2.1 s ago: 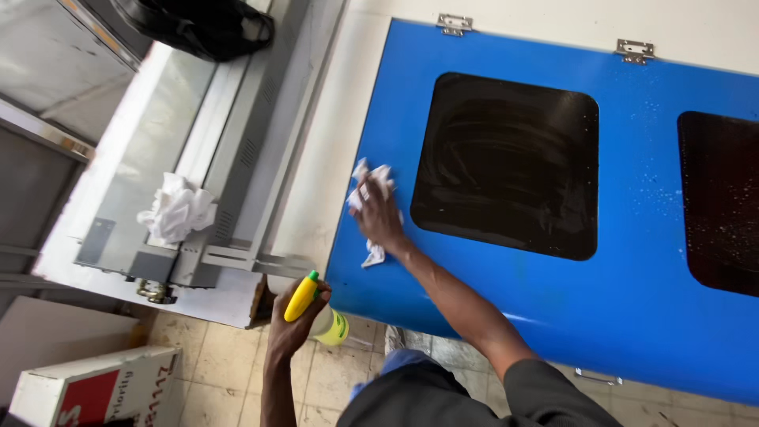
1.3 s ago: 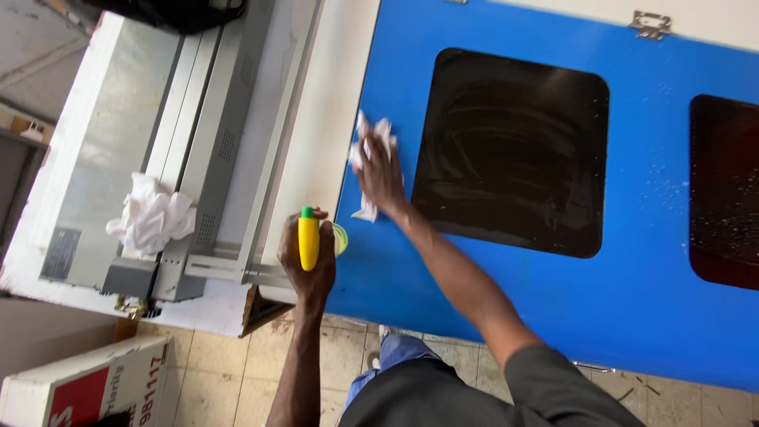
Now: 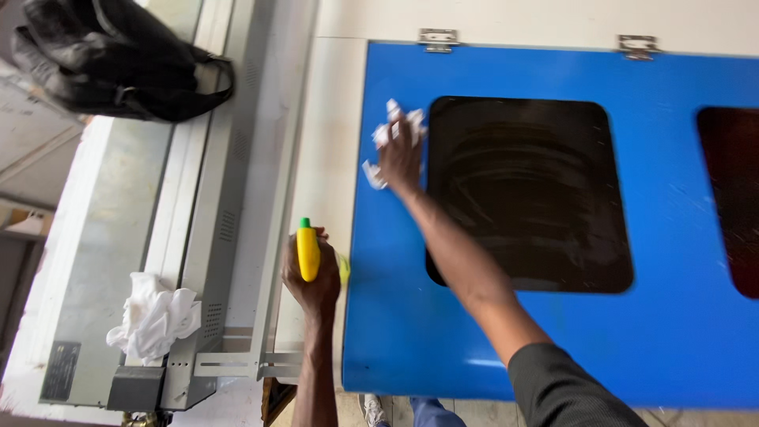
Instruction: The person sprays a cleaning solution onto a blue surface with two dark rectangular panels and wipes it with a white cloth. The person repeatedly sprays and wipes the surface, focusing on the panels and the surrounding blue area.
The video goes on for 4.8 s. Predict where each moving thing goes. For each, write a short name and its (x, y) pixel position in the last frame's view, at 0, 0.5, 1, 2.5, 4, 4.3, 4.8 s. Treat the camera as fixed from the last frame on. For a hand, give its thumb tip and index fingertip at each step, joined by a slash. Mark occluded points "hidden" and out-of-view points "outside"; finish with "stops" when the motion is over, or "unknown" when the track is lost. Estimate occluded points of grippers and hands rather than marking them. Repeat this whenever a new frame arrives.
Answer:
spray bottle with yellow and green trigger head: (312, 254) (308, 237) (303, 400) outside (360, 334) (355, 313) (355, 310)
white wiping cloth: (396, 138) (410, 310) (369, 313) (502, 344) (629, 314) (499, 300) (483, 256)
left hand: (321, 244)/(321, 238) (319, 239)/(317, 229) (319, 382)/(315, 381) outside (364, 323)/(365, 317) (363, 306)/(365, 298) (364, 304)/(364, 292)
right hand: (371, 144)/(384, 117) (391, 323)/(396, 298) (343, 331)/(354, 300) (457, 355)/(461, 322) (584, 303)/(616, 283) (462, 304)/(480, 279) (449, 246)/(469, 220)

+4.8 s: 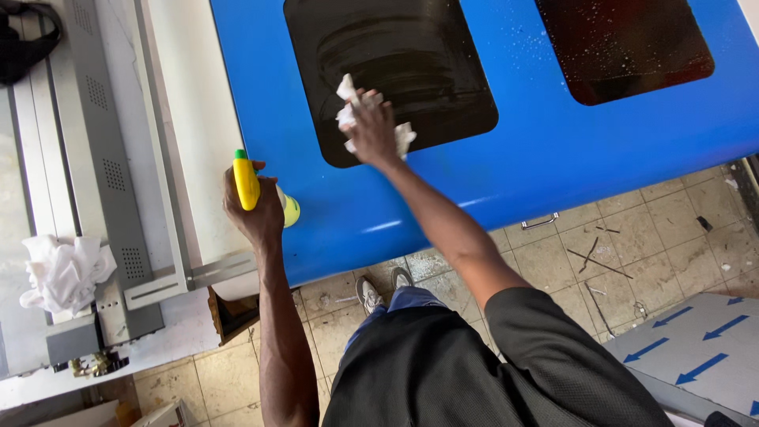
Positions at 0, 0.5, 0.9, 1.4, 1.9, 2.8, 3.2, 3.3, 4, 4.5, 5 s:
spray bottle with yellow and green trigger head: (254, 187) (258, 184) (262, 192) (272, 172) (266, 160) (269, 155) (269, 153) (271, 152) (270, 144) (276, 131) (272, 134)
white wiping cloth: (365, 121) (512, 143) (507, 131) (481, 33) (346, 91) (481, 104) (461, 5) outside (400, 57) outside (331, 122)
left hand: (262, 182)/(255, 167) (267, 179)/(260, 166) (269, 185)/(260, 171) (271, 160)/(264, 158) (268, 156)/(265, 144) (270, 150)/(263, 135) (267, 145)/(258, 140) (267, 141)/(259, 138) (267, 135)/(257, 128) (275, 123)/(268, 114) (271, 130)/(264, 116)
right hand: (333, 119)/(342, 90) (488, 138)/(507, 113) (483, 133)/(497, 108) (455, 34)/(469, 7) (319, 112)/(318, 78) (457, 109)/(476, 84) (442, 11)/outside outside (384, 78)/(388, 37) (287, 1)/outside (311, 143)/(298, 115)

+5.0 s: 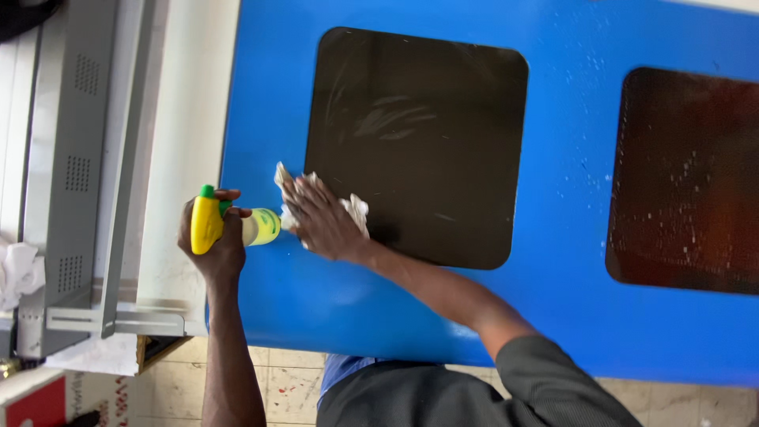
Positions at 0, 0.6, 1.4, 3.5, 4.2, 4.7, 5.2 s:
spray bottle with yellow and green trigger head: (230, 223) (233, 235) (282, 337) (476, 335) (486, 327) (484, 326) (529, 335)
white wiping cloth: (314, 208) (500, 200) (451, 85) hidden (565, 273) (607, 237) (660, 265)
left hand: (232, 215)/(225, 204) (234, 223)/(226, 219) (236, 354)/(251, 331) (472, 323)/(466, 324) (487, 317)/(496, 307) (490, 323)/(498, 315) (528, 318)/(533, 317)
right hand: (282, 227)/(279, 191) (472, 206)/(490, 169) (427, 96)/(430, 69) unknown

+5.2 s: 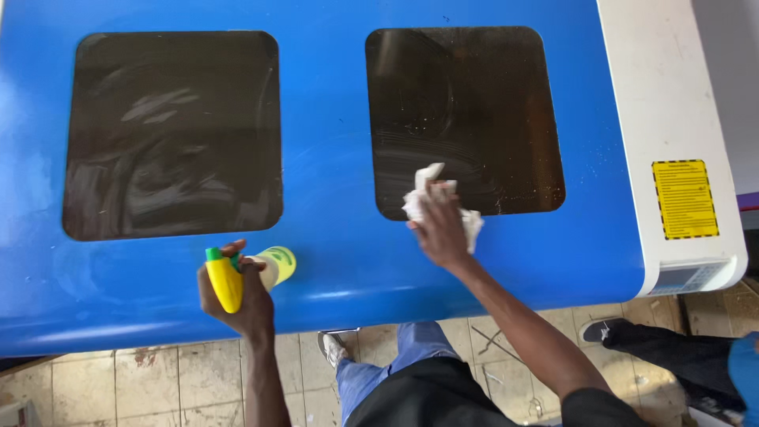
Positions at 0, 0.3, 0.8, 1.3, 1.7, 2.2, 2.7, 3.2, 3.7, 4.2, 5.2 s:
spray bottle with yellow and green trigger head: (244, 274) (326, 228) (327, 226) (318, 230) (327, 227) (329, 225) (331, 224) (328, 225) (324, 222) (343, 253) (350, 251)
white wiping cloth: (436, 204) (377, 100) (503, 30) (551, 131) (543, 40) (463, 24) (388, 23) (548, 42) (555, 184) (395, 228) (388, 167)
left hand: (251, 259)/(237, 253) (322, 223)/(319, 215) (325, 219)/(320, 206) (319, 220)/(311, 218) (324, 221)/(319, 218) (330, 216)/(331, 216) (332, 216)/(328, 209) (328, 216)/(323, 205) (326, 216)/(324, 201) (347, 252)/(354, 236) (353, 243)/(355, 231)
right hand: (408, 221)/(418, 196) (351, 121)/(354, 87) (471, 28)/(484, 3) (532, 138)/(540, 112) (520, 37)/(529, 13) (428, 24)/outside (356, 20)/outside (522, 32)/(537, 5) (528, 186)/(538, 160) (372, 237)/(370, 212) (361, 195)/(352, 163)

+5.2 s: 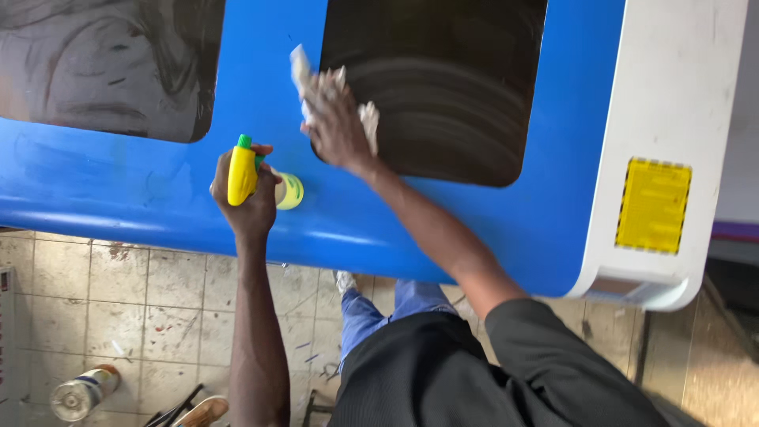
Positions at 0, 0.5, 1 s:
white wiping cloth: (330, 101) (527, 131) (418, 38)
right hand: (292, 125)/(292, 89) (494, 141)/(504, 110) (368, 59)/(388, 18)

